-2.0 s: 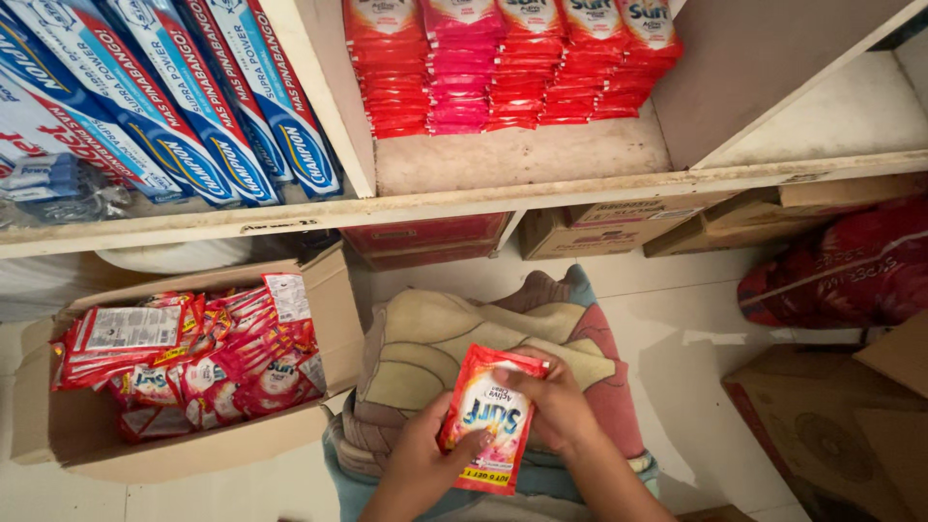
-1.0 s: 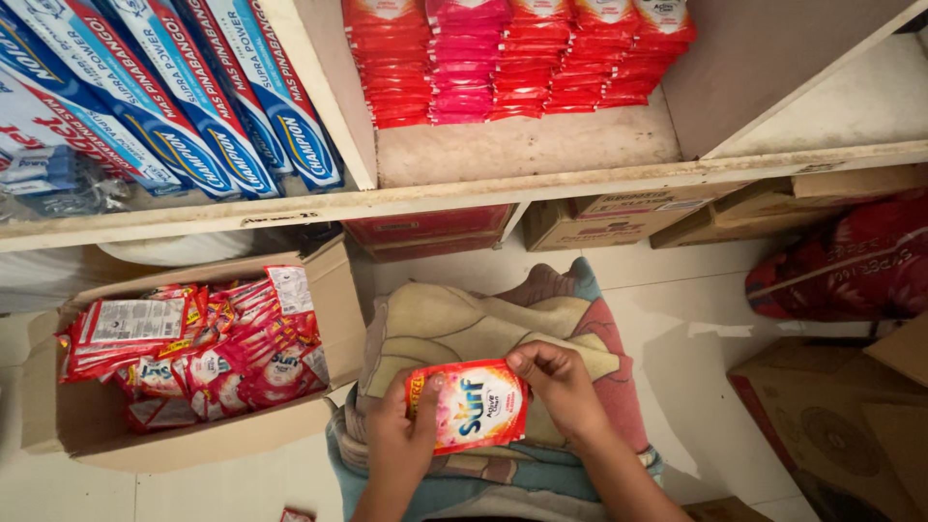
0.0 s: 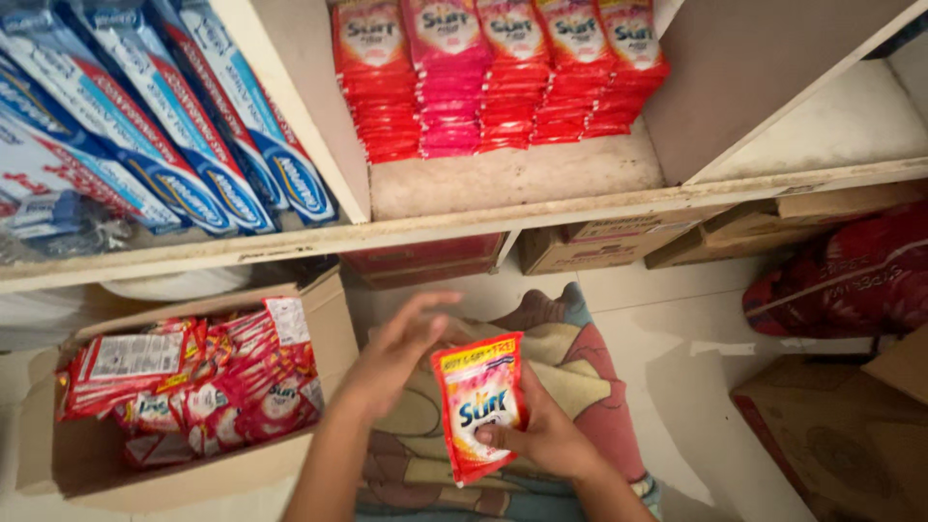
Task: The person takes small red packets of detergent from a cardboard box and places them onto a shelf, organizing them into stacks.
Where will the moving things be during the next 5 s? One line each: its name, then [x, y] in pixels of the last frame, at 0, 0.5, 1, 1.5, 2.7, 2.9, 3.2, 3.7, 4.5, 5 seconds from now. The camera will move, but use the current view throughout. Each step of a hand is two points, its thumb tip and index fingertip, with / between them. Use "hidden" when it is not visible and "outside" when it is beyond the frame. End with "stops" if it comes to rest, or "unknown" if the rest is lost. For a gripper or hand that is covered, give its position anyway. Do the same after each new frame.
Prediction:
red Surf detergent packet: [481, 407] [482, 425] [494, 421] [507, 398] [528, 331] [587, 283] [666, 140] hidden hidden hidden
left hand: [451, 341]/[463, 327] [461, 414]/[464, 373] [467, 410]/[457, 365] [481, 406]/[486, 366] [485, 346]/[493, 317] [516, 314]/[537, 269] [598, 191]/[614, 140] [602, 88]/[598, 83] [577, 93]/[575, 87] [568, 95]/[568, 89]
right hand: [476, 432]/[485, 362] [483, 420]/[481, 373] [515, 378]/[510, 351] [533, 376]/[527, 356] [570, 368]/[564, 329] [608, 323]/[601, 289] [673, 194]/[672, 156] [662, 99]/[657, 83] [616, 113]/[616, 104] [606, 129]/[612, 121]

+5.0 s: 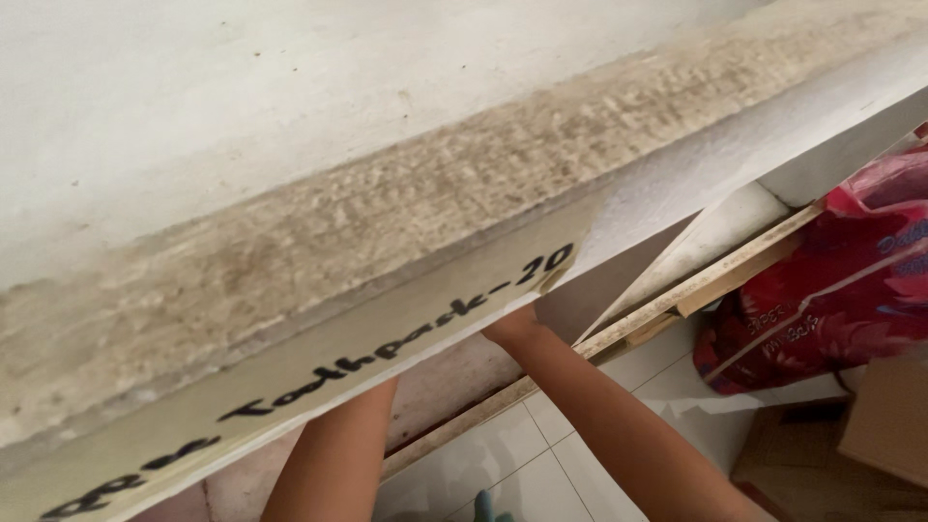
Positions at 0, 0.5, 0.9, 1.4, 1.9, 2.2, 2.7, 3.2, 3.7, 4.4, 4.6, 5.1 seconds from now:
left hand: [400, 266]/[400, 255] [402, 261]/[403, 250] [463, 251]/[463, 236] [472, 255]/[471, 243] [423, 437]/[401, 383] outside outside outside outside outside outside outside
right hand: [459, 288]/[464, 272] [449, 376]/[448, 344] [436, 368]/[441, 342] [442, 373]/[446, 355] [440, 376]/[444, 358] [445, 374]/[445, 364] outside outside outside outside outside outside

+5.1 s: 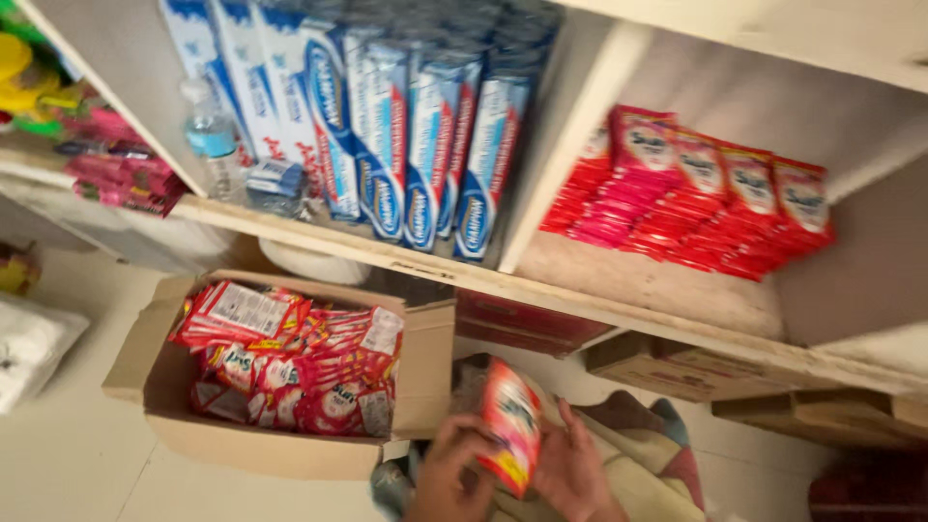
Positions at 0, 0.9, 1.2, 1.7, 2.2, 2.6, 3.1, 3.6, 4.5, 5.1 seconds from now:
red Surf detergent packet: [510, 426] outside outside outside outside outside outside [628, 491] outside [636, 512]
left hand: [488, 470]/[489, 449] [616, 492]/[620, 489] [625, 501]/[624, 497] [630, 505]/[623, 500] [616, 505]/[612, 495] [606, 498]/[596, 495] [593, 486]/[589, 480] [585, 499]/[576, 474] outside/[636, 490] outside/[645, 473]
right hand: [567, 413]/[516, 410] [660, 500]/[636, 493] [636, 500]/[636, 499] [631, 491]/[636, 486] [627, 488]/[629, 474] [618, 493]/[621, 480] [616, 497]/[608, 489] [657, 499]/[657, 466] [675, 474]/[668, 468] [659, 482]/[639, 473]

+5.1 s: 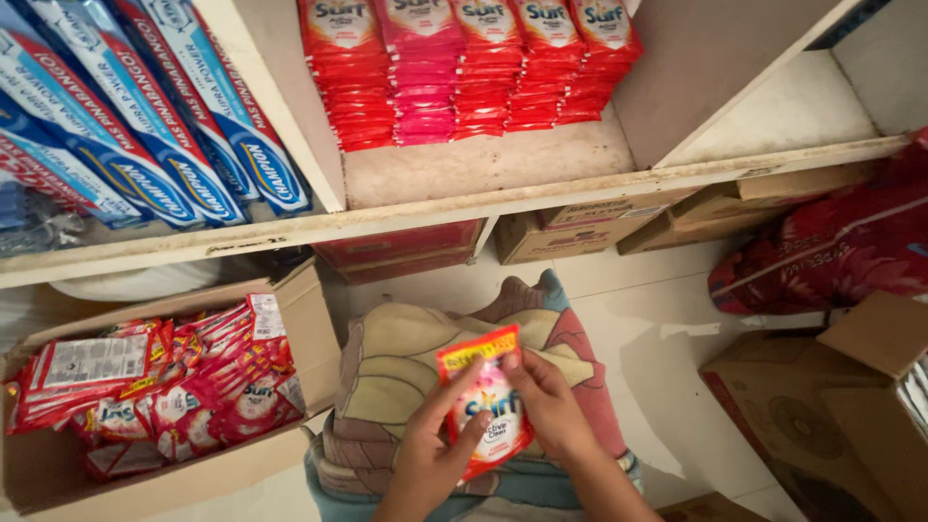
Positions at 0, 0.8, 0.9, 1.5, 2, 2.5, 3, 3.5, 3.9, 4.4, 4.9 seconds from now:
red Surf detergent packet: [486, 402] [486, 410] [488, 407] [461, 387] [455, 317] [451, 291] [431, 126] hidden hidden hidden hidden
left hand: [483, 414]/[478, 365] [476, 444]/[472, 368] [476, 442]/[469, 363] [469, 377]/[454, 333] [452, 309]/[439, 275] [445, 295]/[437, 254] [384, 148]/[400, 95] outside [363, 3]/outside [372, 98]/[362, 77] [371, 98]/[361, 81]
right hand: [507, 362]/[492, 360] [510, 437]/[488, 378] [510, 438]/[483, 380] [490, 417]/[476, 363] [484, 329]/[467, 303] [485, 321]/[480, 278] [472, 162]/[463, 81] [390, 44]/[383, 14] [385, 44]/[385, 24] [388, 43]/[386, 25] [406, 4]/outside

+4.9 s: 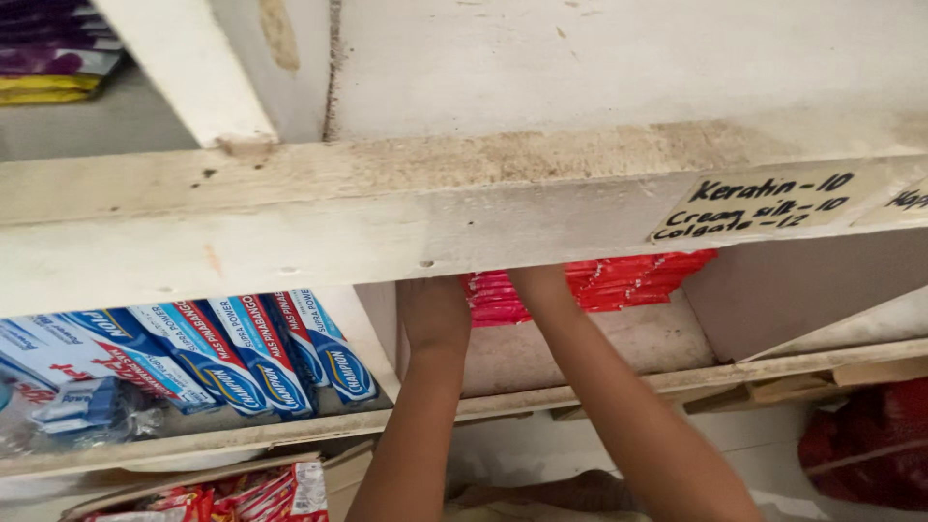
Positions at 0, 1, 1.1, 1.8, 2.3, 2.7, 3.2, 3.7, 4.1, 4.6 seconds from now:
left hand: [451, 286]/[441, 268] outside outside outside outside outside outside outside outside outside
right hand: [494, 224]/[491, 204] outside/[537, 520] outside outside outside outside outside outside outside outside

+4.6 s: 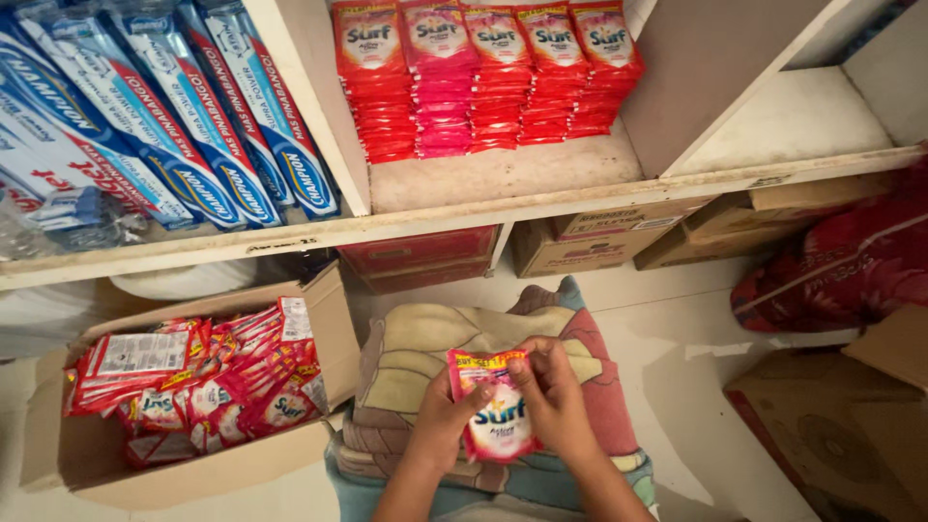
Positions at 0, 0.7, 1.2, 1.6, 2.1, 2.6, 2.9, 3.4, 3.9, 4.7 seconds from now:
pink Surf detergent packet: [492, 405] [483, 386] [478, 385] [493, 391] [486, 381] [481, 387] [467, 369] [444, 220] [441, 45] hidden
left hand: [491, 384]/[490, 363] [473, 363]/[483, 360] [450, 356]/[451, 348] [488, 399]/[481, 354] [483, 416]/[473, 357] [470, 421]/[455, 357] [452, 398]/[443, 335] [416, 265]/[413, 184] [415, 54]/[412, 13] [402, 4]/outside
right hand: [512, 363]/[514, 358] [517, 363]/[515, 356] [497, 367]/[497, 363] [512, 349]/[509, 357] [494, 386]/[497, 335] [504, 388]/[495, 345] [493, 401]/[489, 328] [479, 247]/[476, 184] [472, 47]/[468, 13] [464, 67]/[462, 52]

